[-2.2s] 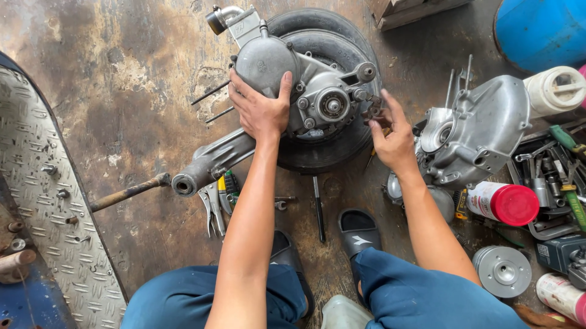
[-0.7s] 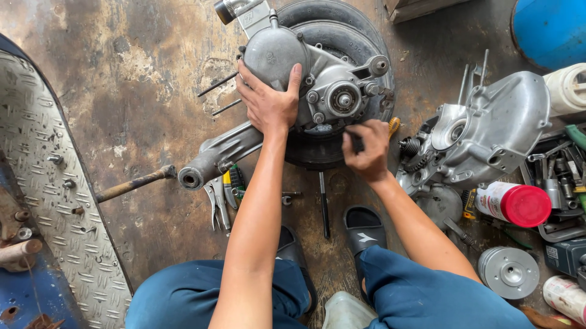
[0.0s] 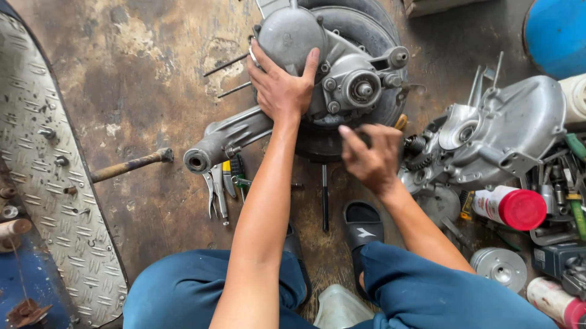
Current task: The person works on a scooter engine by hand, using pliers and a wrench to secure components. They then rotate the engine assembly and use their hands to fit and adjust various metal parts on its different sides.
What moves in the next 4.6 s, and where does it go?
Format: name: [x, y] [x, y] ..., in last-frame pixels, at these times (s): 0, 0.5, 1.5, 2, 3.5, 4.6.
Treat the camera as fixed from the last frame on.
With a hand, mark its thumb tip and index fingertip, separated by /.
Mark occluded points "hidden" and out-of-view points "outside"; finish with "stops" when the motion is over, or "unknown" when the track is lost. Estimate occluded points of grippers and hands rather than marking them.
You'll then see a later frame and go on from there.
left hand: [319, 56]/[252, 43] [318, 56]/[251, 42] [319, 55]/[252, 41] [322, 55]/[255, 40] [273, 78]/[263, 76] [304, 139]/[307, 104]
right hand: [350, 140]/[344, 128] [333, 136]/[331, 114] [331, 162]/[343, 156] [334, 148]/[327, 118] [374, 154]/[377, 136] [360, 173]/[369, 146]

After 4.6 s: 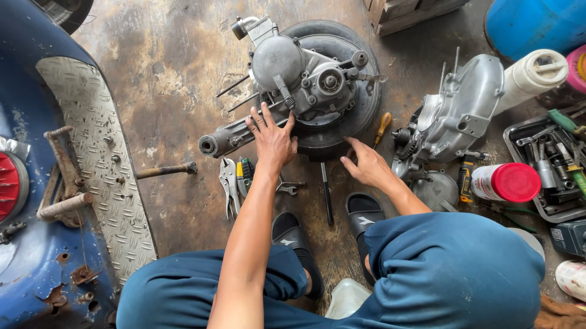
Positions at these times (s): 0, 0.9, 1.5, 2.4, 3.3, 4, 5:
left hand: [295, 140]/[292, 110] [283, 117]/[273, 110] [276, 103]/[269, 103] [278, 105]/[269, 103] [276, 103]/[269, 102] [274, 100]/[268, 100] [294, 119]/[274, 94]
right hand: [343, 159]/[347, 136] [332, 145]/[333, 122] [318, 134]/[324, 115] [321, 133]/[326, 127] [320, 128]/[322, 112] [372, 113]/[374, 121] [362, 78]/[370, 70]

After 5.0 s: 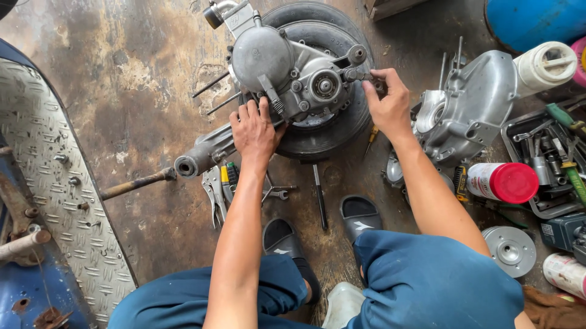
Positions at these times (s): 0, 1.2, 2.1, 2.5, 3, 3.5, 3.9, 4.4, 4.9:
small metal gear selector lever: [370, 79] [353, 102] [366, 93] [365, 96] [367, 92] [364, 83] stops
right hand: [365, 83]/[374, 73] [342, 110]/[355, 100] [359, 97]/[368, 85] [358, 98]/[366, 91] [358, 98]/[369, 87] [352, 85]/[351, 79] [353, 75]/[351, 80] [378, 81]/[373, 91] [366, 93]/[366, 83]

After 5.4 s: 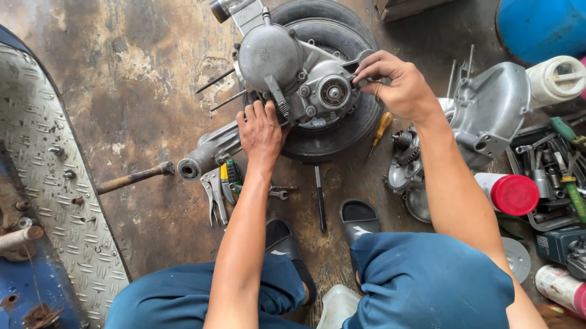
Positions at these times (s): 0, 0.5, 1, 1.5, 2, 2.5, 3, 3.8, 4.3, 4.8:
left hand: [289, 123]/[270, 102] [290, 122]/[268, 102] [290, 123]/[267, 102] [290, 121]/[268, 100] [289, 122]/[269, 100] [289, 122]/[269, 100] [290, 120]/[270, 100] [287, 121]/[270, 98] [314, 118]/[308, 104] [315, 117]/[306, 101]
right hand: [363, 92]/[358, 84] [410, 67]/[408, 67] [378, 104]/[385, 102] [355, 90]/[365, 72] [375, 78]/[368, 75] [357, 90]/[366, 76] [356, 87]/[366, 72] [365, 89]/[370, 73] stops

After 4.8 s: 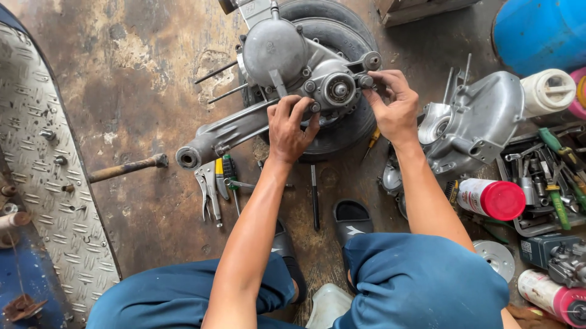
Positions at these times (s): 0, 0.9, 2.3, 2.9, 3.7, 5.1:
small metal gear selector lever: [380, 87] [373, 79] [365, 85] [363, 85] [360, 95] [378, 80]
left hand: [317, 115]/[310, 99] [316, 111]/[308, 96] [340, 84]/[341, 75] [345, 87]/[341, 78] [352, 98]/[340, 66] [354, 95]/[342, 64]
right hand: [364, 91]/[369, 75] [354, 86]/[369, 71] [358, 93]/[358, 82] [364, 81]/[360, 89] [356, 103]/[361, 93] [375, 86]/[383, 67]

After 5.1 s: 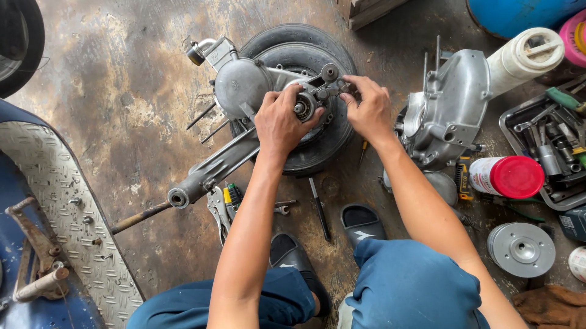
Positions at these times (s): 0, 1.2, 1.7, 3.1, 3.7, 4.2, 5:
small metal gear selector lever: [346, 88] [343, 84] [342, 82] [340, 84] [336, 106] [340, 90] [335, 111]
right hand: [343, 95]/[345, 76] [345, 87]/[343, 79] [344, 84]/[343, 73] [345, 84]/[346, 80] [344, 103]/[344, 104] [342, 88]/[339, 78] [337, 112]/[341, 108]

